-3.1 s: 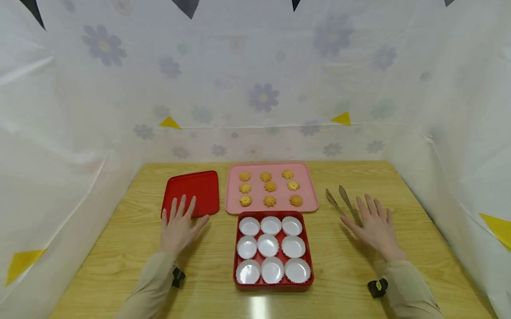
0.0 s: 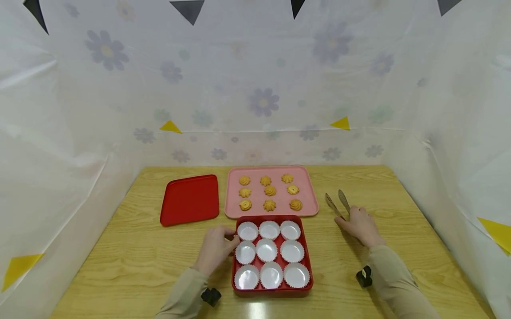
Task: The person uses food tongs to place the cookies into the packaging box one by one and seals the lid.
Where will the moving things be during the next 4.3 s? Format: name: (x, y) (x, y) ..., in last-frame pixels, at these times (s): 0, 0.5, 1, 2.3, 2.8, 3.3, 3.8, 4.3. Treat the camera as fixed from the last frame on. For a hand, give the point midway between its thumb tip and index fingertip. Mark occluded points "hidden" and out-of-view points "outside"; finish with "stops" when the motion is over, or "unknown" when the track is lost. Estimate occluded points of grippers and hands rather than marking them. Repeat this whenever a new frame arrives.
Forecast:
metal food tongs: (342, 208) (343, 208) (343, 207) (321, 207) (314, 207) (309, 207) stops
right hand: (346, 219) (347, 221) (348, 217) (327, 218) (320, 217) (317, 218) stops

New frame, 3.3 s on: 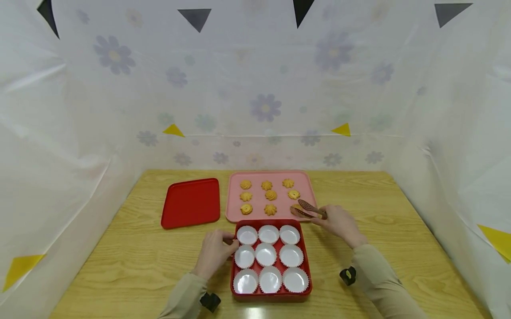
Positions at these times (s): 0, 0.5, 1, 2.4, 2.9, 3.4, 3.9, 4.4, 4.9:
metal food tongs: (310, 211) (309, 211) (309, 211) (309, 211) (308, 209) (291, 208) (275, 224) (267, 228) (264, 232)
golden swirl cookie: (297, 208) (298, 208) (297, 207) (297, 208) (296, 204) (271, 202) (256, 224) (249, 229) (248, 232)
right hand: (317, 222) (317, 222) (316, 222) (316, 220) (315, 215) (298, 220) (283, 228) (275, 234) (275, 240)

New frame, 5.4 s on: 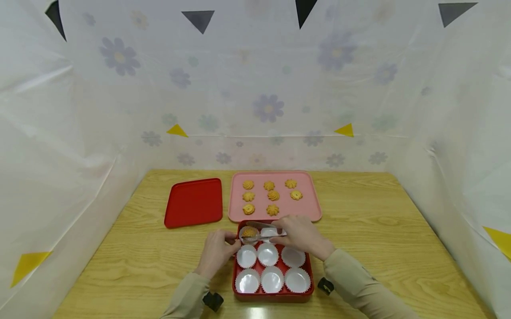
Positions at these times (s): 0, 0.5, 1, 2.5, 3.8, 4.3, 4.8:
metal food tongs: (265, 231) (269, 231) (281, 219) (304, 194) stops
right hand: (276, 240) (277, 238) (287, 228) (307, 201) stops

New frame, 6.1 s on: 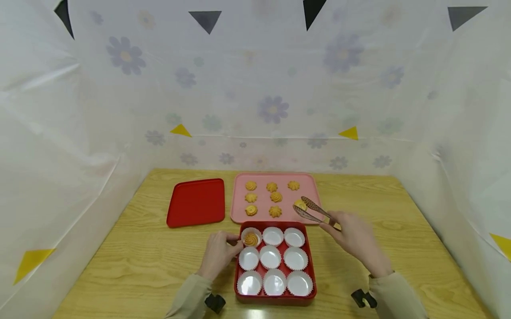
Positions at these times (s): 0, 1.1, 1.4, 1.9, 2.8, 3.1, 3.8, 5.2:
metal food tongs: (316, 214) (292, 232) (291, 233) (288, 234) (291, 233) (296, 230) (309, 200) (305, 187)
pale yellow swirl cookie: (300, 205) (276, 231) (275, 232) (273, 233) (272, 239) stops
right hand: (324, 224) (304, 240) (302, 241) (302, 242) (300, 241) (304, 235) (316, 207) (314, 193)

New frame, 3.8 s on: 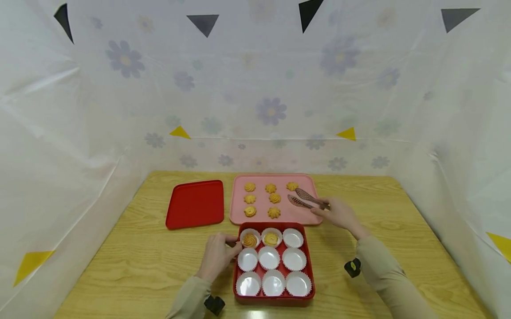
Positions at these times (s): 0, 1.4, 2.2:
metal food tongs: (307, 200) (304, 187) (299, 185)
right hand: (314, 208) (313, 193) (306, 191)

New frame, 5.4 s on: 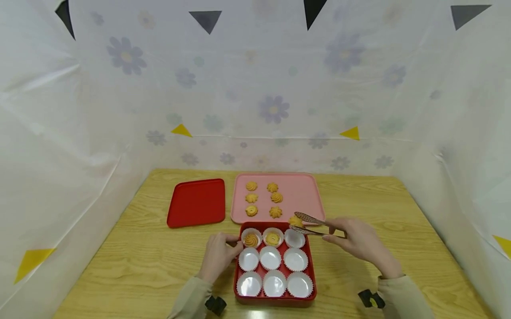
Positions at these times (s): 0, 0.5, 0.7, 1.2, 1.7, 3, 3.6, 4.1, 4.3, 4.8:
metal food tongs: (315, 226) (311, 232) (310, 233) (307, 233) (304, 233) (302, 233) (305, 232) (307, 219) (309, 214) (300, 208)
flower-shaped cookie: (296, 222) (294, 232) (293, 233) (293, 234) (293, 235) (293, 236) (293, 241) stops
right hand: (324, 233) (321, 237) (321, 238) (321, 240) (315, 238) (318, 238) (318, 240) (315, 225) (316, 221) (309, 219)

